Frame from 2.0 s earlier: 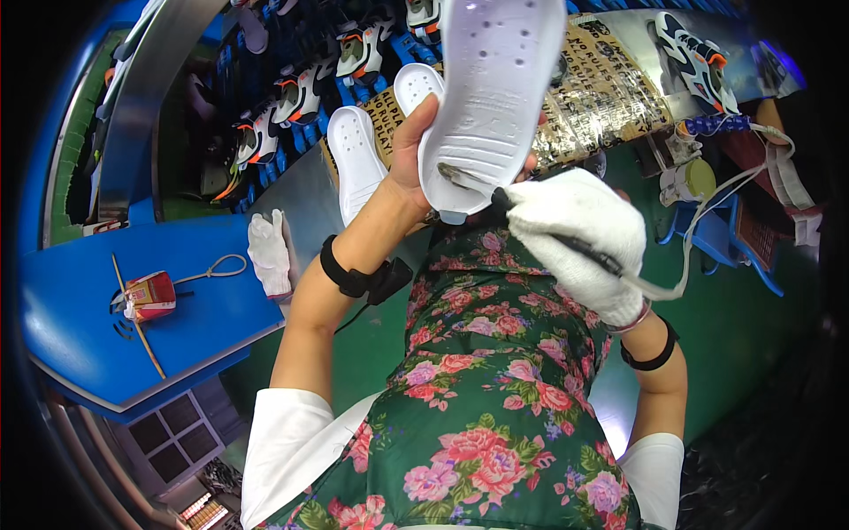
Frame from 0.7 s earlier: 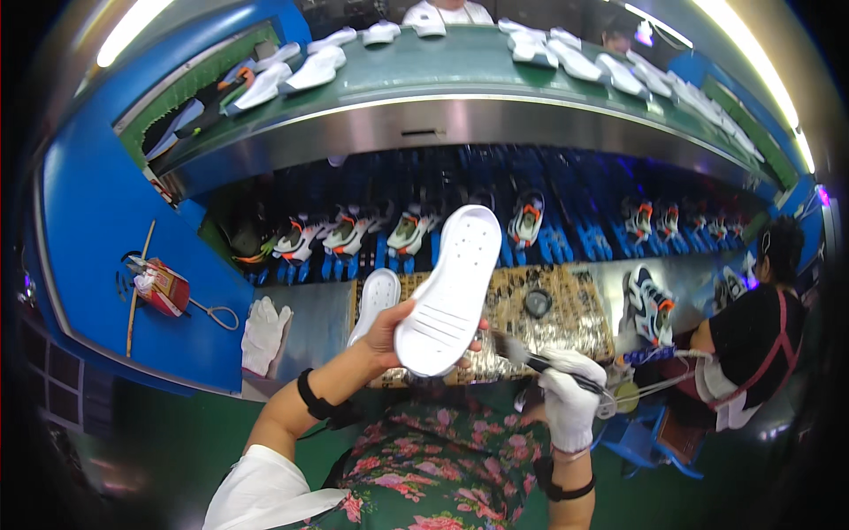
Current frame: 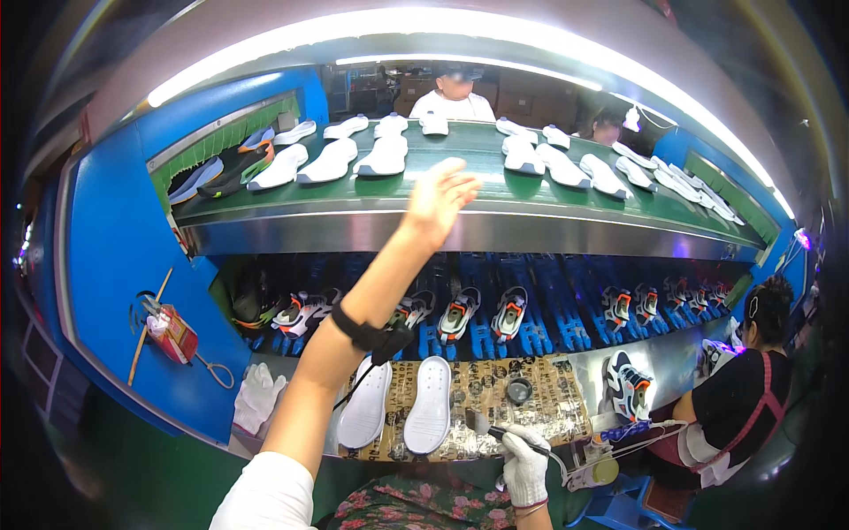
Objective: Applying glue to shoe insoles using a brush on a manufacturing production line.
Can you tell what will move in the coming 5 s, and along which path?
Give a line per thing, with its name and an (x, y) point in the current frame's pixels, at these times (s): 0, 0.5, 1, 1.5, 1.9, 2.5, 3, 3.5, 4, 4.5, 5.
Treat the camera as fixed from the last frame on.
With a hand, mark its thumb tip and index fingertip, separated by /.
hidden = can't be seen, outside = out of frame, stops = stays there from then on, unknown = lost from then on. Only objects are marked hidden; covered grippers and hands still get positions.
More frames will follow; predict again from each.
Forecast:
glue brush with feed tube: (497, 432) (514, 428) (549, 434) (511, 445) (510, 446) (501, 437) (500, 439) (485, 448) (470, 466) (459, 471) (466, 477)
white shoe sole: (521, 155) (516, 152) (439, 360) (450, 499) (479, 460) (490, 453) (479, 444) (467, 431) (469, 418) (473, 410) (490, 424)
left hand: (447, 163)/(457, 162) (503, 157)/(496, 149) (395, 290)/(402, 289) (438, 460)/(471, 489) (443, 425)/(499, 464) (457, 424)/(505, 437) (433, 411)/(498, 420) (435, 405)/(480, 419) (426, 389)/(482, 432) (432, 373)/(492, 402) (462, 377)/(505, 423)
right hand: (508, 437)/(512, 428) (525, 434)/(527, 425) (561, 443)/(567, 432) (521, 456)/(522, 442) (517, 460)/(522, 447) (494, 472)/(498, 451) (504, 464)/(508, 453) (482, 480)/(486, 468) (472, 492)/(477, 481) (458, 500)/(460, 490) (472, 502)/(473, 492)

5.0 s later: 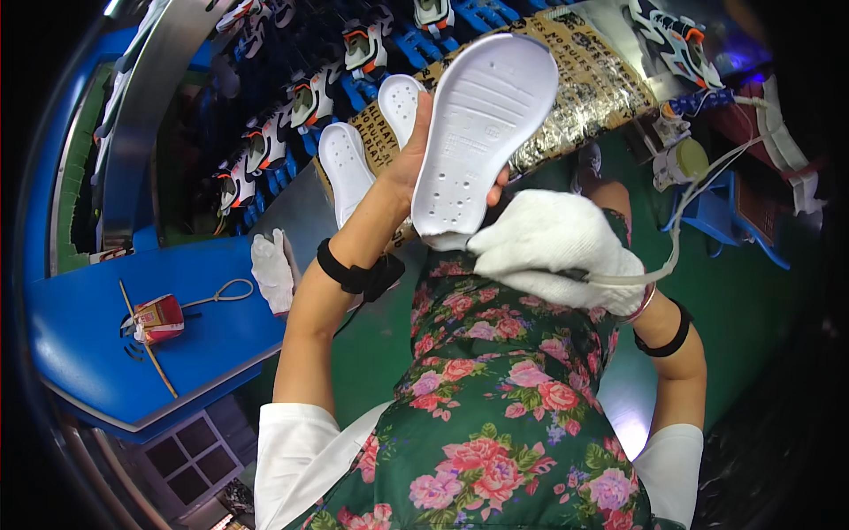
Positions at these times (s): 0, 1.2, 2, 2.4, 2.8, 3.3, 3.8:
glue brush with feed tube: (474, 244) (536, 149) (489, 146) (465, 188) (472, 215) (478, 204) (477, 231)
white shoe sole: (475, 135) (501, 177) (489, 168) (450, 134) (445, 117) (442, 106) (458, 106)
left hand: (396, 95)/(507, 122) (441, 177)/(535, 171) (447, 175)/(514, 161) (403, 144)/(488, 116) (404, 129)/(492, 99) (382, 118)/(489, 99) (392, 104)/(488, 89)
right hand: (506, 280)/(493, 267) (561, 174)/(563, 143) (517, 219)/(500, 182) (490, 241)/(480, 216) (505, 245)/(495, 225) (503, 245)/(495, 232) (509, 256)/(500, 245)

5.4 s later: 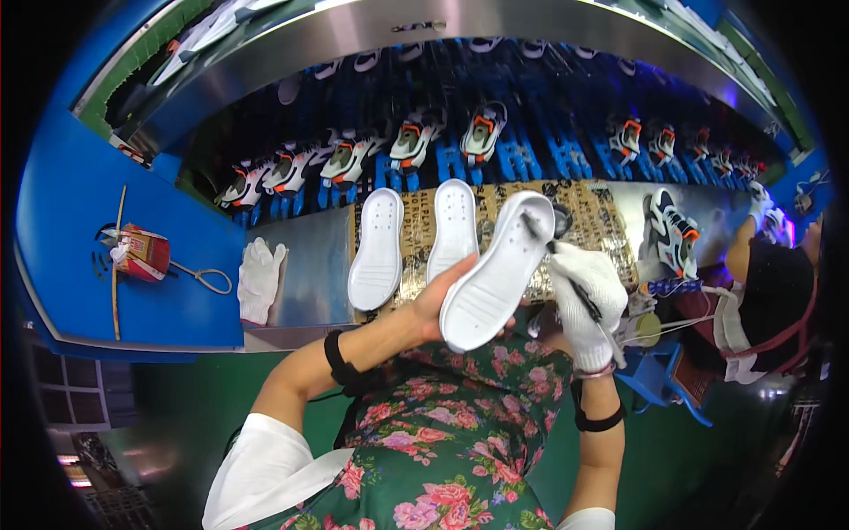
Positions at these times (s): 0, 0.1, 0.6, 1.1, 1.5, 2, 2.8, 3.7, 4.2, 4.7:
glue brush with feed tube: (553, 246) (535, 249) (563, 292) (536, 282) (541, 279) (570, 281) (543, 297) (511, 293) (544, 277) (497, 311)
white shoe sole: (497, 272) (496, 264) (392, 93) outside stops
white shoe sole: hidden hidden outside outside outside outside (495, 377) (515, 303) (506, 294) (497, 274)
left hand: (469, 247)/(515, 267) (467, 246)/(514, 265) (283, 106)/(428, 74) outside outside (279, 8)/outside (467, 320)/(518, 357) (464, 270)/(532, 280) (455, 256)/(521, 260) (443, 240)/(517, 265)
right hand: (550, 280)/(550, 270) (538, 285)/(534, 266) (576, 307)/(585, 289) (549, 289)/(552, 275) (556, 284)/(560, 272) (580, 291)/(581, 277) (556, 315)/(559, 293) (525, 337)/(526, 310) (543, 323)/(548, 303) (508, 347)/(509, 333)

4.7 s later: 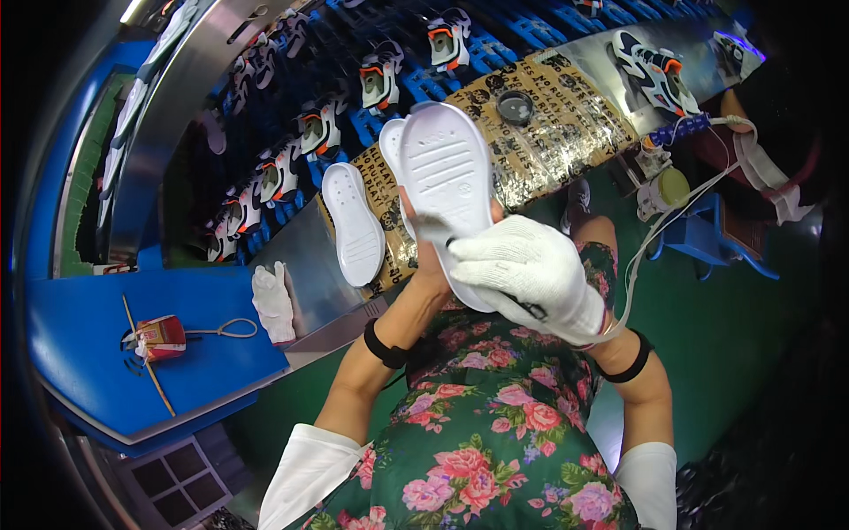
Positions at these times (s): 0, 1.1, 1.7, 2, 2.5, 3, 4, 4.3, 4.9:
glue brush with feed tube: (452, 245) (473, 250) (538, 198) (540, 186) (523, 182) (496, 135) (506, 175) (505, 194) (504, 204)
white shoe sole: (451, 201) (447, 168) (474, 142) (460, 156) (493, 197) (499, 197) (459, 155) (457, 145) (467, 127)
left hand: (388, 194)/(476, 180) (381, 134)/(481, 137) (436, 116)/(493, 123) (403, 149)/(445, 128) (449, 209)/(515, 196) (459, 202)/(520, 186) (416, 164)/(488, 134) (413, 154)/(493, 127) (405, 128)/(483, 114)
right hand: (485, 278)/(472, 265) (496, 288)/(486, 278) (561, 204)/(554, 188) (559, 190)/(554, 177) (547, 202)/(544, 185) (529, 198)/(510, 159) (526, 220)/(521, 197) (521, 231)/(518, 200) (525, 228)/(519, 211)

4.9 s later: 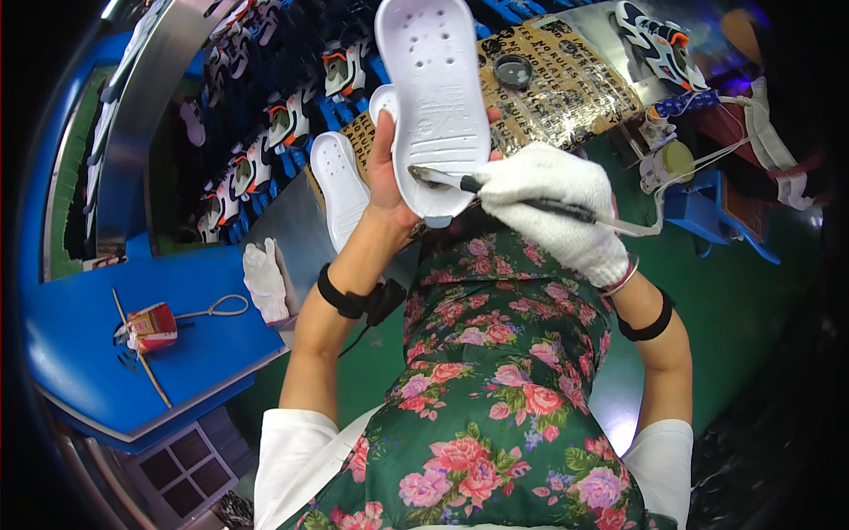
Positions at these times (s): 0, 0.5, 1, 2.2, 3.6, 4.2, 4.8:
glue brush with feed tube: (471, 183) (462, 222) (462, 208) (540, 122) (566, 125) (534, 164) (532, 97)
white shoe sole: (435, 101) (468, 100) (459, 90) outside outside stops
white shoe sole: hidden hidden hidden hidden (466, 221) (501, 222) (497, 169)
left hand: (367, 106)/(454, 86) (393, 89)/(485, 86) (387, 90)/(471, 77) (113, 39)/outside (435, 134)/(445, 144) (451, 188)/(541, 203) (422, 143)/(514, 113)
right hand: (497, 210)/(489, 191) (496, 259)/(479, 252) (495, 230)/(495, 217) (562, 125)/(560, 106) (591, 134)/(589, 110) (566, 181)/(561, 148) (558, 135)/(560, 109)

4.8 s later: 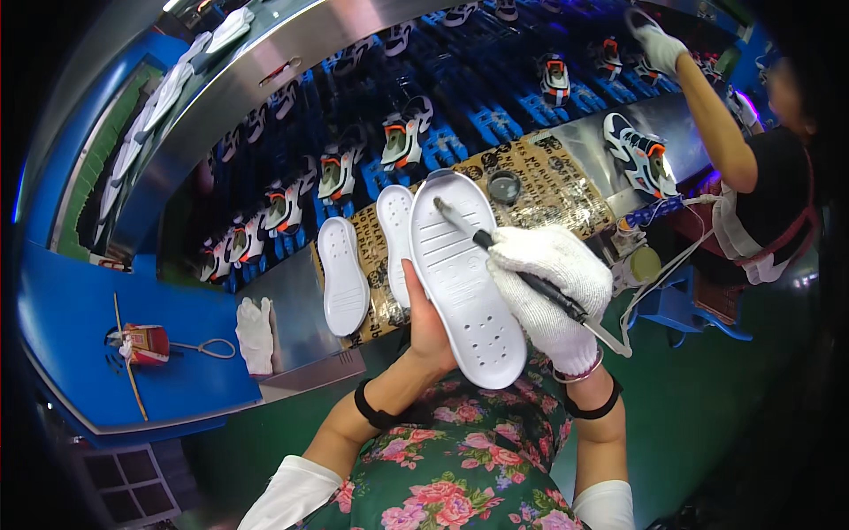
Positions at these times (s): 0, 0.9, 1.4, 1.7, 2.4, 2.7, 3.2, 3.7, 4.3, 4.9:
glue brush with feed tube: (484, 240) (466, 251) (442, 299) (442, 312) (448, 337) (448, 338) (460, 313) (512, 267) (487, 266) (437, 267)
white shoe sole: (464, 278) (453, 285) (440, 264) (435, 258) (427, 240) (432, 239) (465, 244) (429, 230) (458, 281) (462, 276)
left hand: (403, 258)/(480, 237) (395, 262)/(468, 245) (390, 253)/(467, 243) (383, 244)/(469, 249) (369, 225)/(453, 228) (376, 207)/(462, 215) (423, 197)/(491, 233) (389, 221)/(420, 203) (426, 284)/(487, 272) (428, 284)/(480, 270)
right hand: (501, 268)/(503, 251) (488, 306)/(476, 279) (468, 331)/(457, 318) (464, 349)/(455, 337) (474, 365)/(468, 353) (470, 362)/(461, 350) (485, 338)/(475, 326) (530, 272)/(528, 257) (503, 285)/(507, 263) (468, 318)/(440, 290)

